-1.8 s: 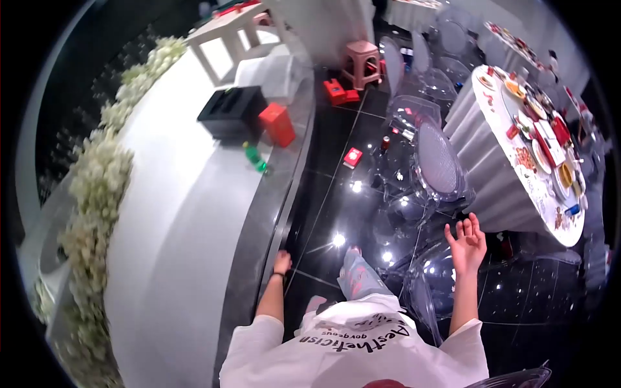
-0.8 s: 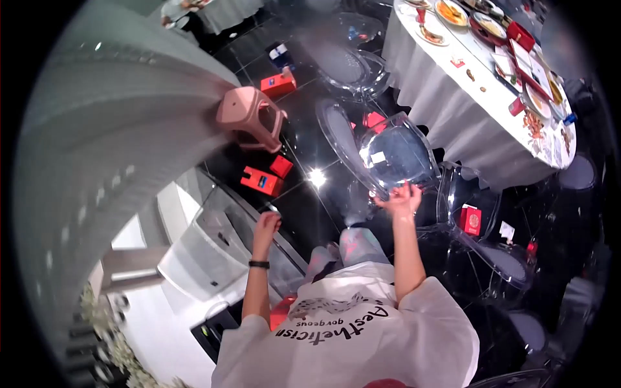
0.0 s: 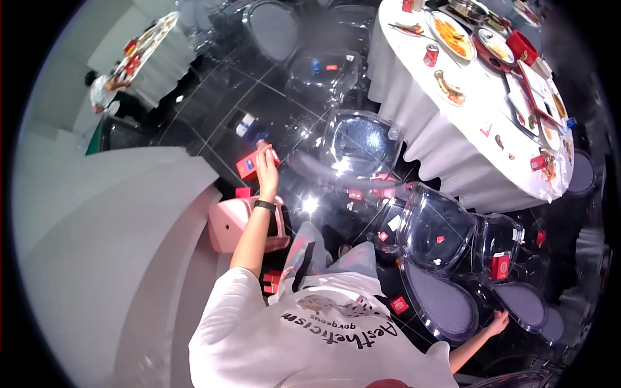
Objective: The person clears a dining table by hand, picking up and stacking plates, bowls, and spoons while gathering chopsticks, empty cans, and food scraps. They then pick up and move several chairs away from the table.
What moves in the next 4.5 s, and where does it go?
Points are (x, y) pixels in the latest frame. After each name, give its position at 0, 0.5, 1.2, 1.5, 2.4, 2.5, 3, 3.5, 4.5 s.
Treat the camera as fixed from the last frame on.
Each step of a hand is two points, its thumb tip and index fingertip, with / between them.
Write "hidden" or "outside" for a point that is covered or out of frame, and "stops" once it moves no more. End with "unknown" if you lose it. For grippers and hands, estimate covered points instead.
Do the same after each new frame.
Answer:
clear plastic chair: (349, 157) (349, 166) (376, 165) (465, 187) stops
pair of black chopsticks: (412, 31) (412, 31) (412, 31) (412, 31) (435, 51) (451, 71) (477, 110) (458, 105) (478, 88)
small white bowl: hidden hidden hidden hidden (406, 19) (406, 19) (406, 19) (406, 19) (422, 14)
small white bowl: hidden hidden hidden hidden (456, 78) (456, 78) (456, 78) (456, 78) (468, 60)
white ceramic spoon: hidden hidden hidden hidden hidden hidden (434, 15) (454, 74) (461, 59)
left hand: (267, 155)/(270, 152) (294, 146)/(305, 156) (347, 105)/(339, 125) (377, 27)/(379, 24) (411, 10)/(411, 9) (418, 15)/(418, 14) (431, 6)/(430, 6) (451, 68)/(449, 71) (416, 9)/(417, 10)
right hand: (508, 308)/(503, 307) (391, 155)/(404, 155) (415, 165)/(420, 171) (422, 87)/(429, 90) (424, 20)/(422, 21) (441, 40)/(439, 42) (471, 81)/(473, 85) (455, 81)/(453, 84) (471, 62)/(471, 63)

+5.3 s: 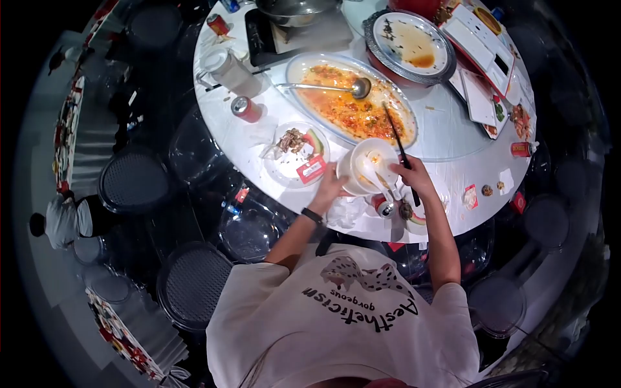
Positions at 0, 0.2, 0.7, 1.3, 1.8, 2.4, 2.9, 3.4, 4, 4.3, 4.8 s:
pair of black chopsticks: (402, 153) (374, 154) (425, 162) (442, 232) (435, 202) (462, 215) (464, 221) (436, 221) (359, 218) (326, 188) (342, 194)
small white bowl: (375, 164) (363, 178) (356, 178) stops
white ceramic spoon: (373, 177) (364, 188) (355, 187) stops
white ceramic spoon: (382, 178) (375, 187) (366, 185) stops
white plate with blue motif: (296, 154) (296, 154) (290, 155) (267, 149) (273, 170) (265, 189) (269, 193) (272, 167) (274, 142) (258, 145) (251, 157)
white plate with blue motif: (419, 209) (419, 209) (419, 209) (422, 203) (445, 197) (457, 211) (470, 208) (471, 212) (348, 156) (303, 159) (291, 168)
small red packet: (311, 170) (311, 170) (310, 169) (282, 183) stops
food scraps with melon rind: (412, 213) (412, 213) (412, 213) (418, 208) (423, 200) (414, 191) stops
left hand: (347, 174)/(343, 165) (330, 180)/(331, 174) (269, 170)/(266, 164) (264, 173)/(262, 166) (264, 187)/(260, 181) (259, 214)/(257, 213) (260, 218)/(258, 217) (247, 190)/(243, 182) (244, 152)/(245, 145) (233, 158)/(232, 155) (228, 172)/(227, 171)
right hand: (395, 168)/(399, 169) (378, 173)/(384, 170) (418, 177)/(420, 175) (432, 230)/(432, 233) (447, 217)/(456, 214) (463, 228)/(470, 224) (469, 230)/(475, 226) (482, 232)/(487, 230) (364, 196)/(374, 194) (320, 192)/(327, 192) (322, 192)/(330, 189)

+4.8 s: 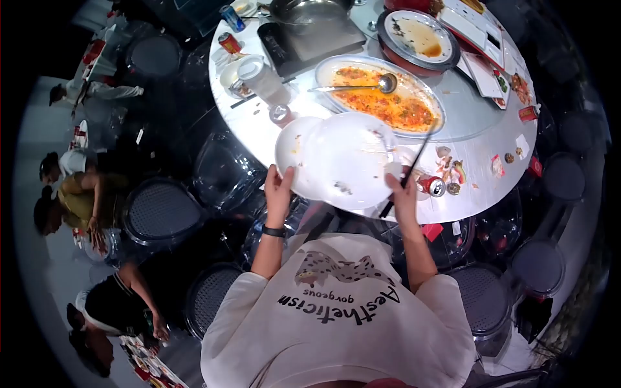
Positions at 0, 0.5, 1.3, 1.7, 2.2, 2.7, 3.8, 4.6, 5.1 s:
pair of black chopsticks: (409, 172) (343, 145) (400, 186) (397, 173) (395, 161) (378, 148) (240, 51) (220, 33) (211, 25)
small white bowl: (401, 168) (401, 168) (398, 169) (382, 164) (378, 155) (365, 142) (222, 70) (210, 20) (205, 33)
small white bowl: (401, 166) (401, 166) (400, 167) (385, 162) (380, 153) (367, 140) (223, 67) (210, 17) (206, 30)
white ceramic spoon: (403, 174) (403, 174) (401, 172) (382, 163) (376, 155) (363, 142) (220, 68) (207, 19) (205, 32)
white ceramic spoon: (413, 171) (413, 171) (409, 168) (392, 156) (384, 146) (371, 131) (234, 60) (219, 14) (216, 27)
white plate with blue motif: (306, 157) (306, 171) (200, 84) (204, 79) (164, 100) (164, 94) (174, 32) outside outside
white plate with blue motif: (351, 160) (306, 166) (196, 82) (201, 78) (161, 99) (161, 93) (173, 30) outside outside
left hand: (290, 172)/(288, 171) (280, 192)/(274, 176) (182, 105)/(183, 100) (188, 98)/(192, 94) (152, 130)/(154, 122) (152, 119)/(154, 114) (162, 43)/(166, 41) outside outside
right hand: (389, 175)/(394, 172) (344, 173)/(353, 167) (395, 176)/(393, 178) (379, 169)/(376, 173) (375, 160)/(373, 165) (363, 143)/(365, 144) (218, 67)/(227, 71) (204, 20)/(207, 26) (201, 33)/(201, 39)

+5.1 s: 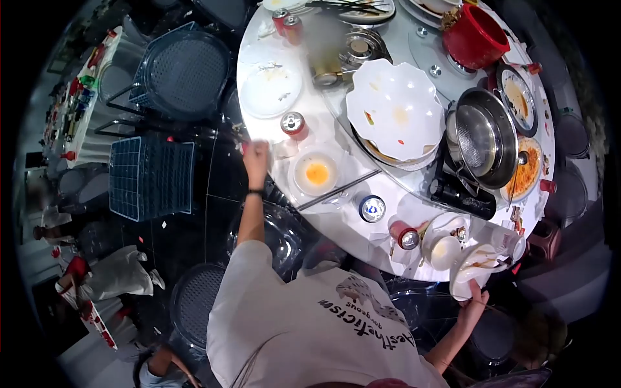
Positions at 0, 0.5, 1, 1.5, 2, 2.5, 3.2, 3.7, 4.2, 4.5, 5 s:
pair of black chopsticks: (505, 269) (475, 270) (487, 321) (462, 350) (485, 311) (456, 173) (270, 51) (291, 38) (309, 53) outside hidden
small white bowl: (474, 275) (438, 265) (457, 303) (455, 317) (457, 290) (414, 180) (252, 67) (253, 43) (258, 46) stops
small white bowl: (475, 273) (441, 264) (459, 301) (457, 317) (459, 289) (418, 175) (252, 65) (254, 42) stops
white ceramic spoon: (475, 275) (441, 270) (461, 309) (459, 324) (461, 300) (432, 193) (252, 65) (257, 39) (260, 31) (262, 26) outside
white ceramic spoon: (480, 259) (447, 255) (469, 297) (468, 314) (469, 289) (433, 176) (249, 56) (254, 33) (258, 28) (261, 24) outside
small white bowl with orange sauce: (315, 173) (311, 179) (364, 178) (408, 120) (420, 142) (389, 183) (251, 70) (254, 46) (258, 49) stops
left hand: (267, 143)/(264, 144) (300, 191)/(299, 177) (346, 200)/(346, 171) (402, 135)/(394, 123) (405, 161)/(397, 148) (383, 202)/(380, 165) (236, 68)/(244, 56) (244, 47)/(246, 43) (265, 31)/(257, 31) (261, 30)/(256, 31) outside
right hand: (476, 281)/(477, 282) (448, 276)/(447, 275) (464, 314)/(461, 313) (459, 329)/(456, 327) (465, 305)/(463, 304) (445, 204)/(441, 201) (260, 60)/(273, 65) (293, 51)/(293, 56) (316, 85)/(314, 87) (334, 27)/(330, 30) (347, 2)/(354, 5)

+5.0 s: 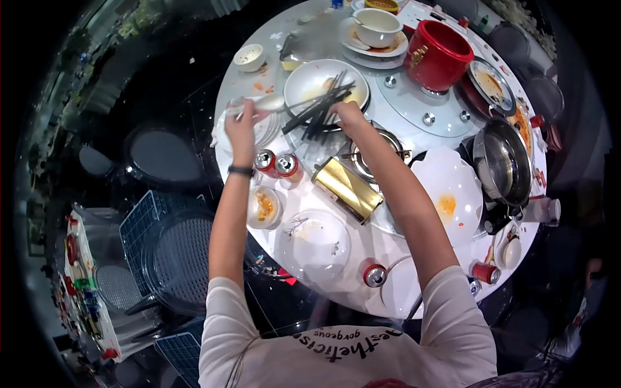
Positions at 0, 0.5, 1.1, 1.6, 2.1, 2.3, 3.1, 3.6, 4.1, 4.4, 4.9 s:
pair of black chopsticks: (415, 306) (415, 306) (436, 292) (418, 279) (366, 175) (331, 101) hidden hidden hidden hidden hidden
white ceramic spoon: hidden (443, 271) (435, 290) (518, 252) (504, 227) (527, 239) (365, 108) hidden hidden hidden hidden
small white bowl: (510, 252) (510, 252) (510, 252) (510, 252) (510, 252) (510, 252) (510, 252) (510, 252) (510, 252) (514, 254) (526, 248)
left hand: (250, 106)/(250, 106) (305, 74)/(310, 81) (410, 317)/(404, 311) (430, 286)/(432, 281) (374, 226)/(373, 199) (324, 124)/(319, 102) (232, 111)/(238, 105) (210, 158)/(214, 156) (287, 189)/(291, 184) (516, 272)/(517, 270) (526, 254)/(533, 237)
right hand: (333, 109)/(338, 107) (483, 278)/(483, 269) (442, 295)/(446, 288) (517, 253)/(518, 252) (500, 228)/(503, 226) (522, 245)/(525, 240) (334, 99)/(336, 96) (341, 121)/(336, 114) (518, 274)/(520, 275) (512, 266)/(511, 265) (533, 263)/(529, 261)

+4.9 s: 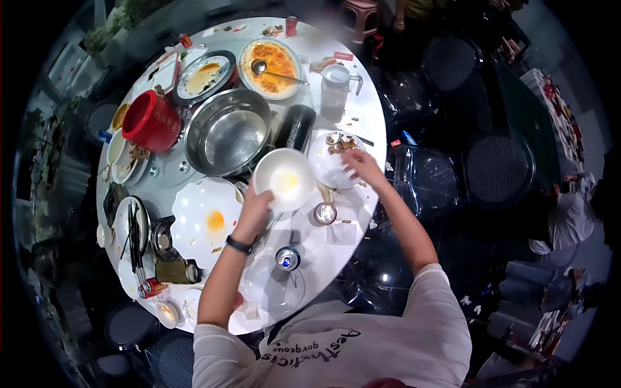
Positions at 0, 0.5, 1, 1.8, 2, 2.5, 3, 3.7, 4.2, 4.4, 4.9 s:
small white bowl: (284, 179) (240, 225) (176, 267) (159, 342) (168, 350) (160, 346) (158, 331) (168, 334) (172, 332) (175, 333) (152, 335)
white plate with blue motif: (337, 159) (339, 159) (343, 158) (368, 147) (280, 225) (198, 314) (201, 310) stops
brown food scraps and shells: (341, 144) (341, 144) (326, 154) stops
pair of black chopsticks: (361, 139) (361, 139) (361, 139) (361, 139) (361, 139) (361, 139) (361, 139) (349, 132) (395, 188) (351, 270) (299, 281)
left hand: (272, 194)/(271, 167) (232, 232)/(238, 219) (178, 285)/(160, 266) (168, 353)/(158, 347) (174, 358)/(166, 352) (164, 355)/(158, 348) (163, 340)/(160, 331) (180, 342)/(173, 335) (182, 340)/(175, 333) (182, 343)/(175, 335) (155, 344)/(149, 337)
right hand: (347, 159)/(346, 160) (360, 155)/(368, 151) (356, 157)/(356, 149) (397, 152)/(403, 140) (307, 249)/(315, 225) (203, 326)/(204, 318) (234, 332)/(235, 331) (356, 139)/(357, 134) (352, 174)/(361, 174) (324, 256)/(328, 248) (281, 302)/(288, 297)

